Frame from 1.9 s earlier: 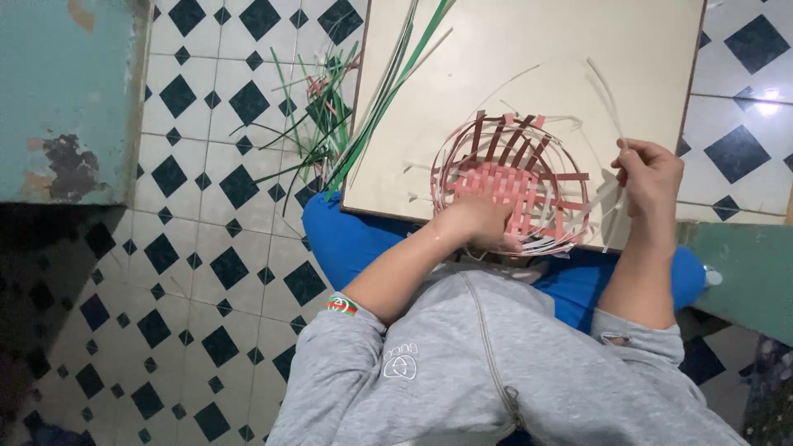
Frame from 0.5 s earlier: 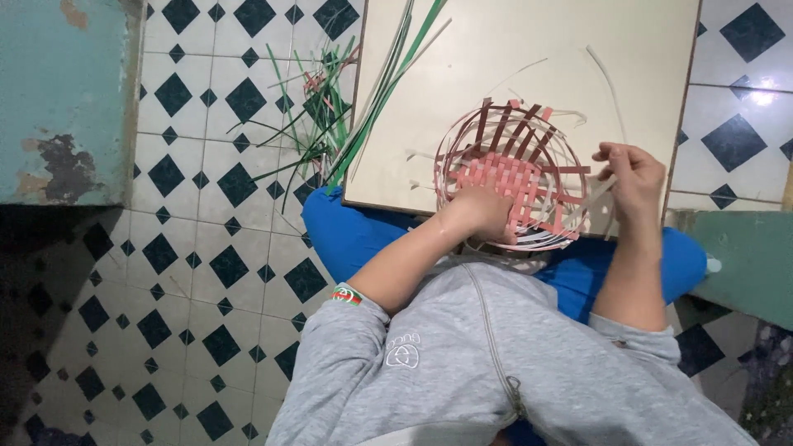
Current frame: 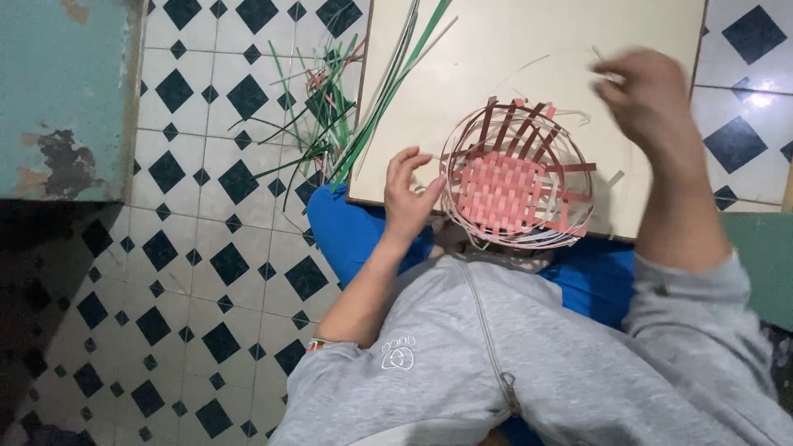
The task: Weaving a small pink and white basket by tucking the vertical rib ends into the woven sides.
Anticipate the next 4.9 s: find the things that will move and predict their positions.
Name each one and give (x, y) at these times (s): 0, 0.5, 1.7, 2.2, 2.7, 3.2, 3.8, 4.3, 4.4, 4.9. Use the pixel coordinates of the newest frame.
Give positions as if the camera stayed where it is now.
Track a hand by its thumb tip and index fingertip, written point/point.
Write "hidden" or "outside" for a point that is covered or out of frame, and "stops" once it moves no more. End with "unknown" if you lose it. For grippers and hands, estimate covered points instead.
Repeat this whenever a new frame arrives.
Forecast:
pink and white woven basket: (515, 177) (527, 171) (505, 140) (507, 154) (514, 155) (514, 154) (505, 160) (520, 164) (518, 162) (512, 163)
left hand: (442, 179)/(432, 160) (460, 169)/(453, 124) (479, 178)/(495, 147) (508, 204)/(502, 163) (490, 183)/(510, 152) (485, 179)/(509, 153) (501, 179)/(505, 162) (513, 149)/(515, 132) (515, 111)/(513, 74) (440, 166)/(428, 119)
right hand: (593, 80)/(593, 66) (550, 79)/(552, 74) (585, 104)/(593, 100) (570, 123)/(575, 130) (598, 95)/(602, 93) (597, 85)/(596, 84) (555, 141)/(556, 144) (623, 186)/(631, 163) (570, 208)/(619, 176) (602, 104)/(617, 75)

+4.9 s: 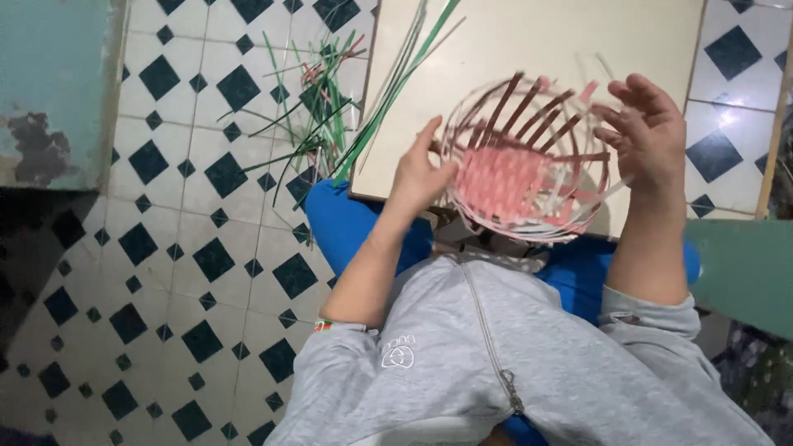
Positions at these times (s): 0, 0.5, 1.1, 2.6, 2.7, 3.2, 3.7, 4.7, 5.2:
pink and white woven basket: (523, 161) (505, 182) (507, 184) (511, 188) (511, 183) (508, 185) (504, 191) (497, 193) (494, 200)
left hand: (451, 161)/(439, 114) (475, 121)/(469, 97) (485, 113)/(490, 93) (478, 109)/(495, 122) (502, 104)/(499, 120) (509, 93)/(498, 115) (506, 120)/(509, 110) (498, 120)/(505, 115) (498, 130)/(509, 136)
right hand: (614, 107)/(629, 79) (514, 186)/(523, 164) (484, 213)/(484, 177) (490, 207)/(488, 195) (494, 199)/(491, 194) (489, 204)/(480, 179) (505, 171)/(506, 147) (517, 138)/(523, 141) (519, 139)/(523, 137)

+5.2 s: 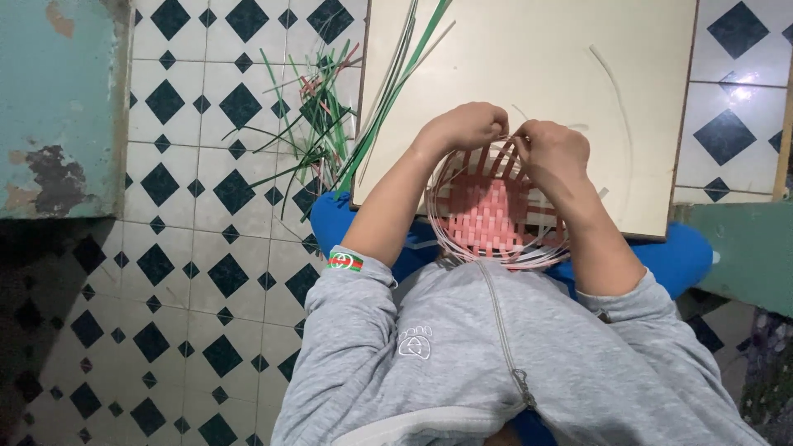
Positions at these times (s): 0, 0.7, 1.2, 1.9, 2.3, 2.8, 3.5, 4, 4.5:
pink and white woven basket: (496, 202) (498, 208) (502, 209) (504, 213) (507, 215) (509, 211) stops
left hand: (494, 133)/(506, 138) (484, 141)/(494, 148) (495, 153)/(500, 153) (512, 145)/(499, 154) (508, 164)/(504, 157) (497, 148)/(495, 153) (508, 165)/(504, 131) (537, 152)/(531, 134) (515, 142)/(518, 139)
right hand: (516, 140)/(520, 137) (516, 160)/(516, 157) (491, 195)/(506, 157) (503, 213)/(507, 177) (502, 210)/(510, 179) (502, 212)/(508, 175) (502, 212)/(507, 174) (502, 212)/(513, 190) (497, 210)/(511, 191)

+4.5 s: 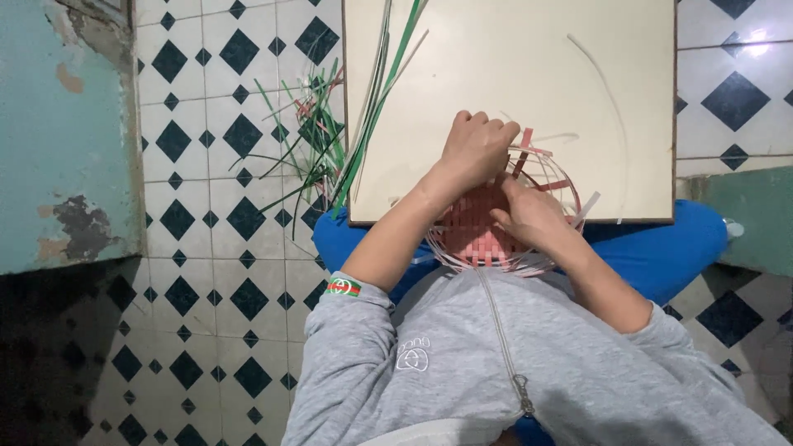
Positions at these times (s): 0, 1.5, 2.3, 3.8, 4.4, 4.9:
left hand: (500, 143)/(503, 140) (487, 164)/(481, 151) (481, 168)/(483, 153) (471, 146)/(482, 142) (484, 174)/(481, 155) (464, 178)/(480, 153)
right hand: (491, 213)/(503, 193) (493, 218)/(494, 181) (492, 214)/(494, 181) (495, 160)/(490, 148) (492, 167)/(497, 167) (491, 171)/(497, 170)

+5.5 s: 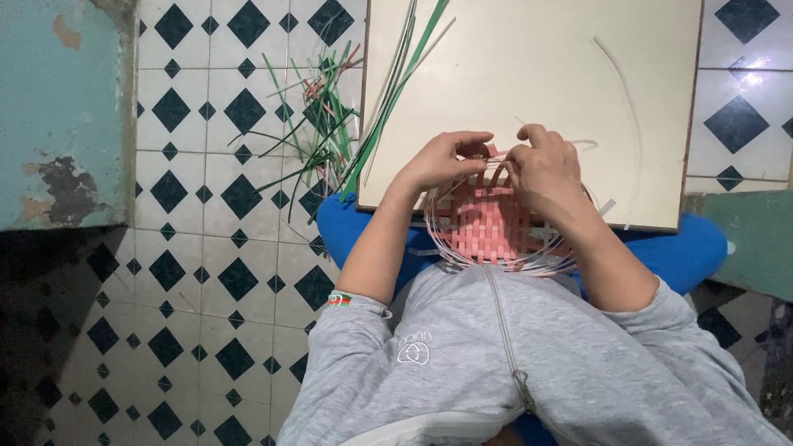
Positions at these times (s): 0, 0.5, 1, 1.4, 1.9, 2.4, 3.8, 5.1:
left hand: (480, 168)/(493, 135) (501, 145)/(497, 139) (484, 153)/(492, 144) (482, 157)/(494, 147) (492, 171)/(497, 142) (495, 151)/(488, 148) (503, 150)/(495, 136) (519, 148)/(516, 144)
right hand: (509, 164)/(514, 164) (513, 161)/(513, 155) (513, 164)/(508, 142) (513, 164)/(508, 150) (512, 165)/(505, 158) (514, 164)/(505, 157) (568, 154)/(573, 130) (556, 121)/(554, 102)

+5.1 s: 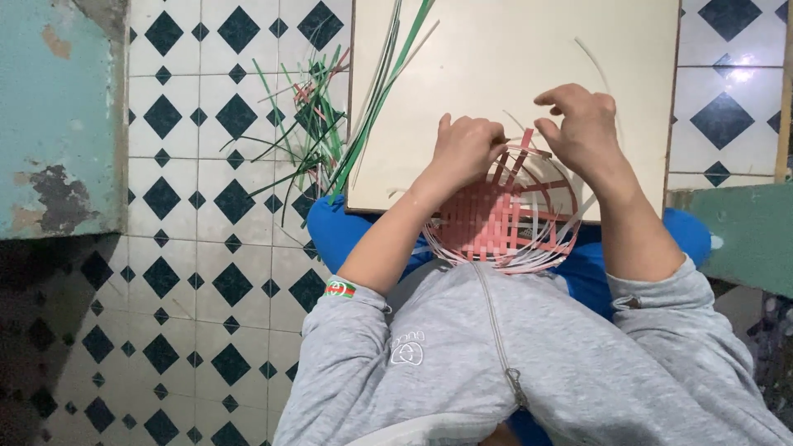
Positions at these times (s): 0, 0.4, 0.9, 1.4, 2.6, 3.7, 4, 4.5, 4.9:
left hand: (505, 148)/(501, 145) (503, 156)/(499, 154) (505, 151)/(501, 152) (505, 157)/(501, 154) (491, 158)/(500, 138) (493, 154)/(495, 141) (481, 155)/(482, 142) (489, 142)/(488, 147) (485, 143)/(491, 139)
right hand: (540, 121)/(537, 102) (539, 140)/(530, 140) (528, 167)/(524, 160) (525, 166)/(524, 145) (526, 171)/(538, 145) (506, 159)/(509, 148) (512, 157)/(510, 143) (514, 153)/(515, 153) (514, 154)/(513, 144)

